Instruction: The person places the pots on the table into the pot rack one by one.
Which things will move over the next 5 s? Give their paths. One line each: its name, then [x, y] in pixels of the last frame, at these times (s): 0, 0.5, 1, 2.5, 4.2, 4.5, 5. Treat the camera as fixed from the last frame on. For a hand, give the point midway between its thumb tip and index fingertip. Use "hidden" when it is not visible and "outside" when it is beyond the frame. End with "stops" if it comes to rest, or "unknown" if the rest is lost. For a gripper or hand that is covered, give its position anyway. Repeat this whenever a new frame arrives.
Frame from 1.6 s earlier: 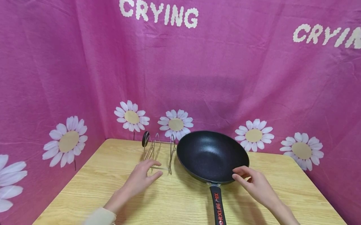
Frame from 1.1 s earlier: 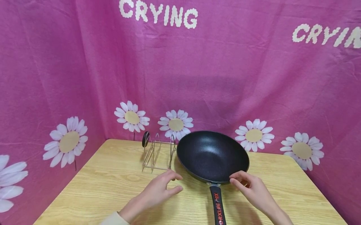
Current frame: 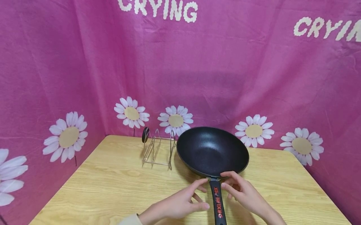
black wok with red-lettered handle: [213, 153] [213, 153] [212, 154] [213, 153] [209, 146] [214, 142] [218, 133]
left hand: [210, 188] [217, 192] [219, 198] [217, 195] [223, 197] [218, 193] [217, 190]
right hand: [221, 177] [219, 183] [216, 184] [213, 183] [211, 181] [213, 179] [215, 176]

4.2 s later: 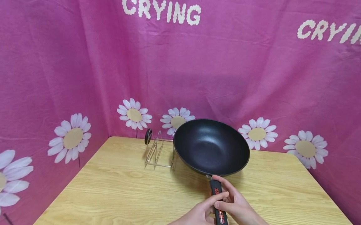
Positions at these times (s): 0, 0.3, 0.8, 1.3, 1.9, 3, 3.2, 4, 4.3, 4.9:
black wok with red-lettered handle: [212, 148] [216, 144] [221, 135] [214, 125] [208, 112] [193, 96] [185, 96] [171, 102] [168, 102] [166, 105]
left hand: [226, 200] [221, 196] [220, 193] [212, 192] [206, 192] [188, 183] [184, 182] [178, 181] [175, 181] [169, 181]
right hand: [214, 184] [216, 182] [217, 178] [208, 177] [200, 176] [186, 167] [181, 167] [173, 167] [171, 167] [166, 166]

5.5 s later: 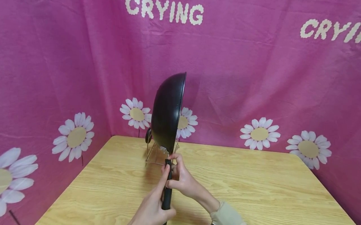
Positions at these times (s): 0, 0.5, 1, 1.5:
black wok with red-lettered handle: [168, 115] [170, 120] [173, 129] [177, 131]
left hand: [174, 183] [176, 185] [177, 188] [179, 189]
right hand: [170, 169] [171, 172] [174, 175] [176, 174]

